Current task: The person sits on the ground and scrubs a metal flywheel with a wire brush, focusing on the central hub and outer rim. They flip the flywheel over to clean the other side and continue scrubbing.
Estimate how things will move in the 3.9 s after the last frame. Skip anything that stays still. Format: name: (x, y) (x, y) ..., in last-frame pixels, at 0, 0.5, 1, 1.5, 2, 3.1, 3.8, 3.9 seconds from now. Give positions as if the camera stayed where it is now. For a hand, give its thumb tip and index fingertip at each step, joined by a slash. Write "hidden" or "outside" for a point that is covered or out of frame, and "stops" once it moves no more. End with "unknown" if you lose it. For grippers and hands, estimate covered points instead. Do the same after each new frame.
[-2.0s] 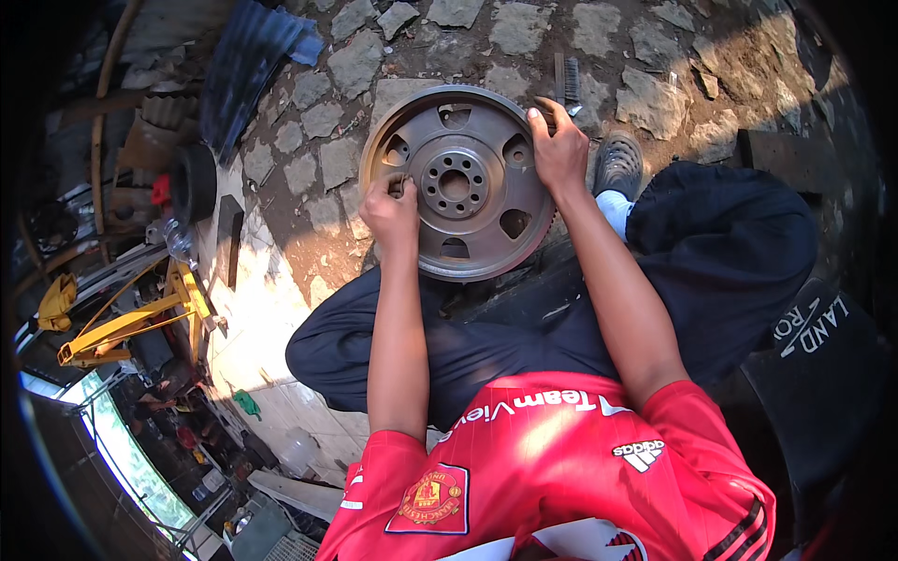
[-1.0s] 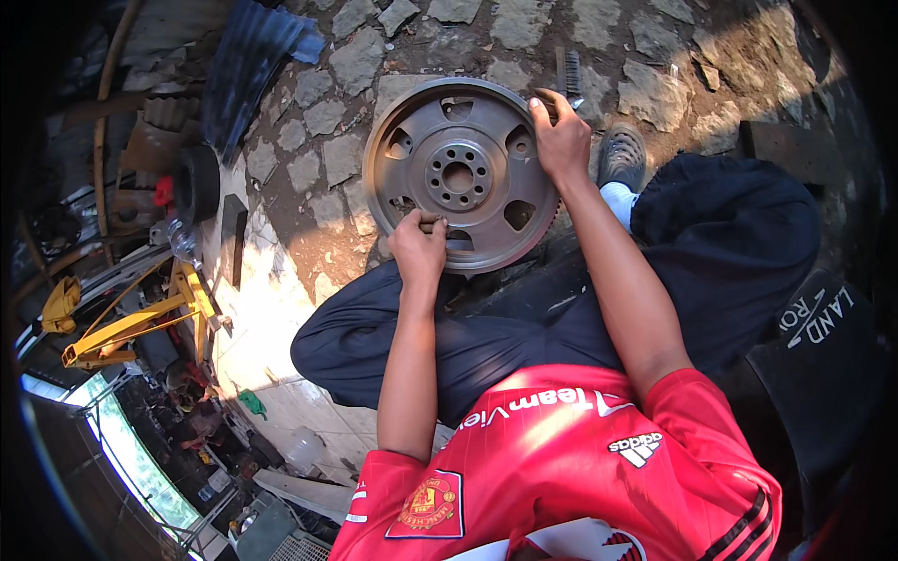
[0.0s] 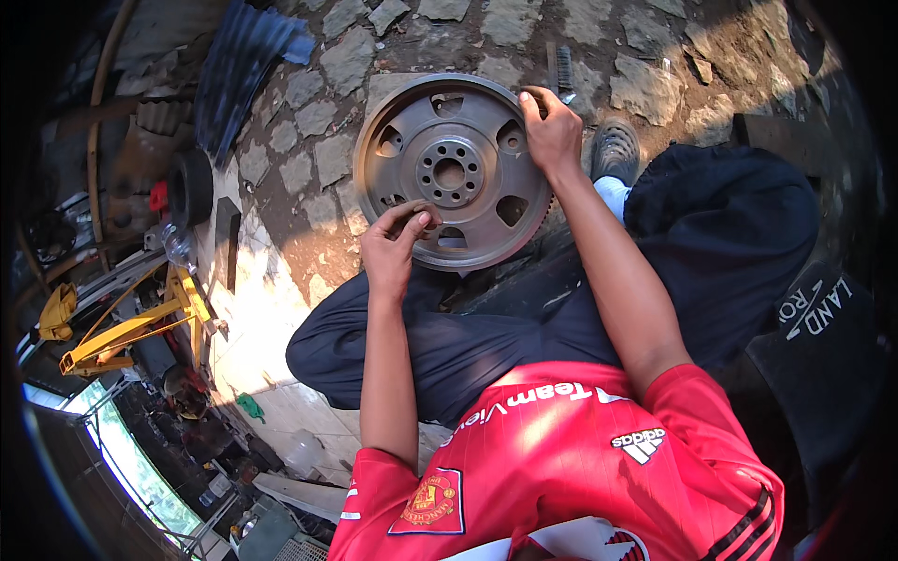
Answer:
small folded piece of brown sandpaper: (428, 220) (439, 228) (466, 216) (461, 213) (465, 219) (482, 197) (468, 212) (465, 212)
left hand: (426, 214)/(424, 205) (428, 225)/(430, 216) (453, 223)/(453, 214) (453, 222)/(456, 210) (451, 222)/(451, 209) (481, 211)/(472, 201) (383, 218)/(403, 213) (385, 216)/(408, 210)
right hand: (523, 95)/(529, 91) (445, 242)/(435, 210) (473, 211)/(476, 184) (467, 213)/(465, 198) (465, 227)/(466, 212) (487, 195)/(485, 184) (468, 215)/(464, 205) (465, 214)/(462, 204)

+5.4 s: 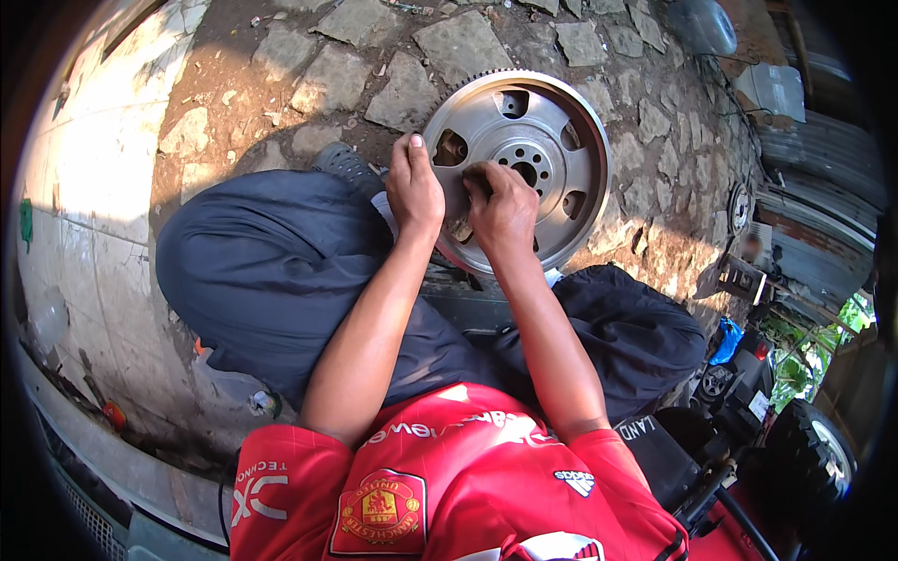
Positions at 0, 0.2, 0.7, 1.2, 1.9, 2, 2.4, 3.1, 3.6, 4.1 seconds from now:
small folded piece of brown sandpaper: (473, 177) (477, 199) (473, 171) (480, 160) (478, 203) (475, 191) (477, 199) (473, 185) (476, 200) (478, 202)
right hand: (471, 190)/(473, 180) (475, 201)/(476, 193) (473, 181)/(474, 171) (474, 168)/(479, 158) (474, 203)/(478, 194) (473, 193)/(478, 184) (475, 199)/(481, 189) (471, 191)/(479, 181) (470, 200)/(480, 192) (473, 202)/(480, 192)

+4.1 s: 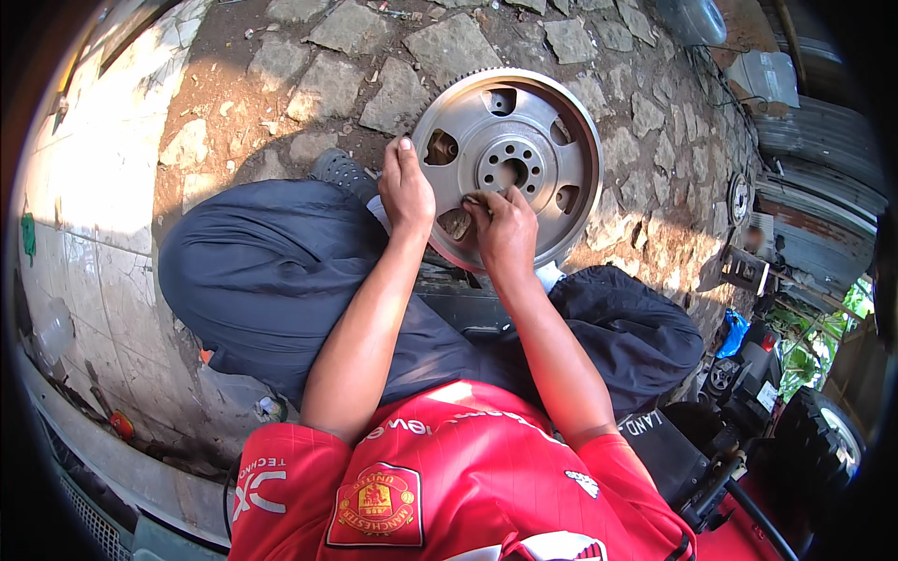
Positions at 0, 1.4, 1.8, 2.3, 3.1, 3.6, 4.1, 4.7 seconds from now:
small folded piece of brown sandpaper: (471, 201) (470, 193) (468, 197) (467, 189) (475, 208) (466, 195) (464, 167) (466, 183)
right hand: (466, 200)/(473, 191) (468, 198)/(470, 187) (469, 197)/(471, 189) (464, 190)/(467, 181) (471, 207)/(474, 195) (466, 195)/(472, 187) (463, 175)/(473, 174) (466, 185)/(478, 185)

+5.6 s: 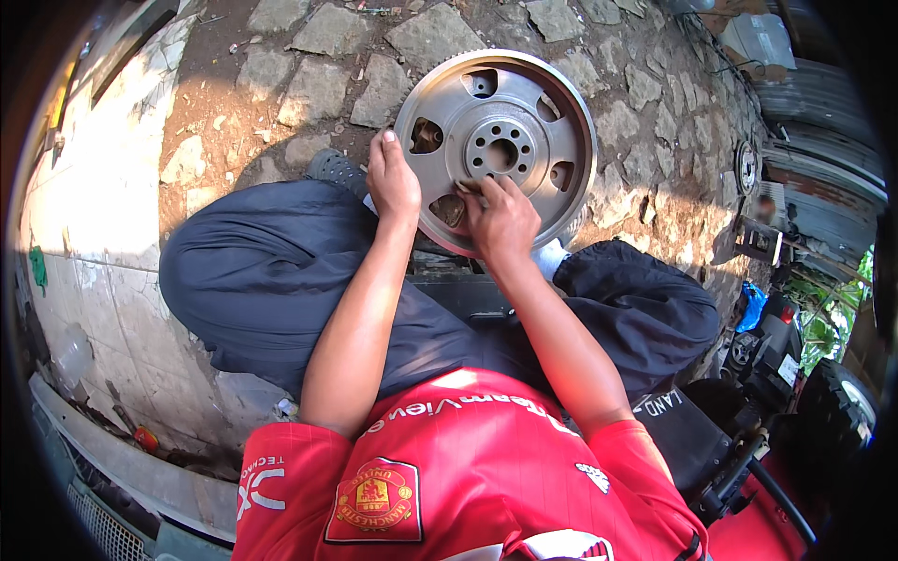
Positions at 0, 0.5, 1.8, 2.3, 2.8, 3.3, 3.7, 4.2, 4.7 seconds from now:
small folded piece of brown sandpaper: (466, 188) (475, 195) (475, 190) (474, 187) (505, 192) (484, 176) (470, 179) (469, 174) (461, 156)
right hand: (464, 188)/(474, 183) (472, 197)/(478, 190) (469, 193)/(481, 192) (466, 187)/(477, 187) (500, 196)/(509, 188) (476, 184)/(484, 171) (466, 183)/(476, 180) (465, 176)/(476, 175) (461, 167)/(473, 167)

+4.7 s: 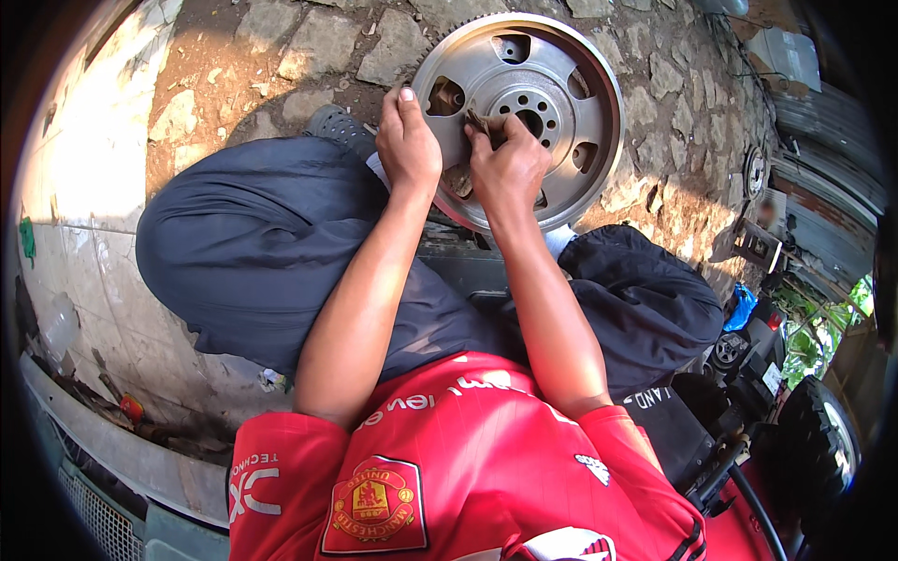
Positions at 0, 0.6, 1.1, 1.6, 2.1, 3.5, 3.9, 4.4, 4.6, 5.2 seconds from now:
small folded piece of brown sandpaper: (478, 123) (488, 146) (481, 126) (484, 125) (485, 137) (482, 145) (490, 153) (482, 123) (490, 152) (481, 132)
right hand: (478, 135)/(490, 136) (482, 150)/(500, 156) (479, 137)/(496, 141) (475, 129)/(499, 137) (477, 142)/(501, 152) (476, 147)/(498, 154) (478, 157)/(499, 163) (473, 134)/(497, 143) (482, 156)/(502, 165) (472, 139)/(497, 147)

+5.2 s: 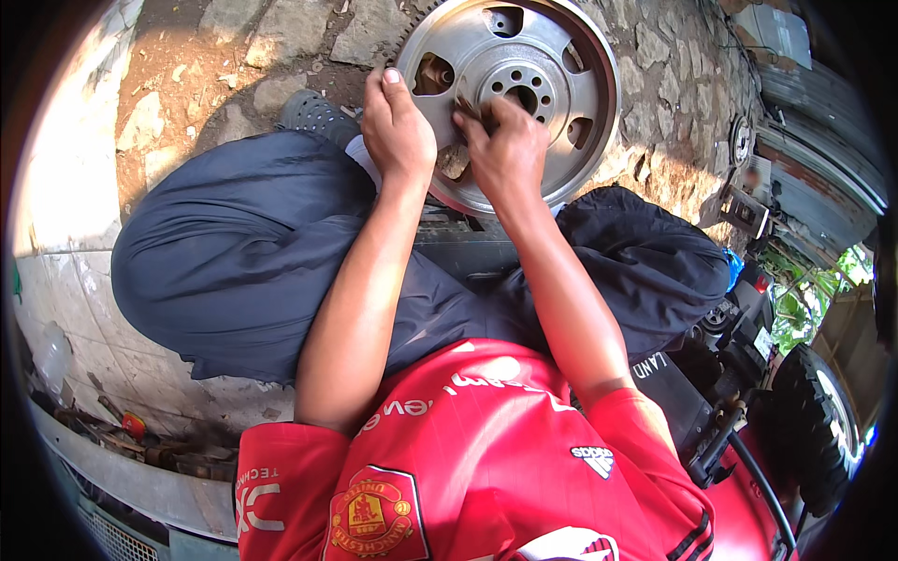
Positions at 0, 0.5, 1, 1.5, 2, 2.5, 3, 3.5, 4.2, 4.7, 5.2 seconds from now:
small folded piece of brown sandpaper: (470, 109) (466, 87) (467, 92) (473, 126) (485, 134) (468, 96) (471, 108) (484, 138) (466, 117) (517, 120) (492, 130)
left hand: (386, 69)/(391, 68) (387, 68)/(390, 67) (384, 68)/(388, 66) (384, 66)/(387, 67) (383, 66)/(385, 65) (381, 68)/(387, 67) (384, 71)/(387, 67) (382, 70)/(387, 67) (377, 69)/(384, 69) (489, 104)/(489, 61) (468, 133)/(487, 112)
right hand: (461, 117)/(488, 124) (459, 104)/(480, 107) (458, 105)/(481, 109) (465, 129)/(486, 131) (463, 131)/(489, 139) (458, 98)/(480, 109) (461, 115)/(485, 126) (470, 138)/(490, 142) (459, 122)/(482, 130) (511, 133)/(522, 114) (510, 138)/(514, 115)

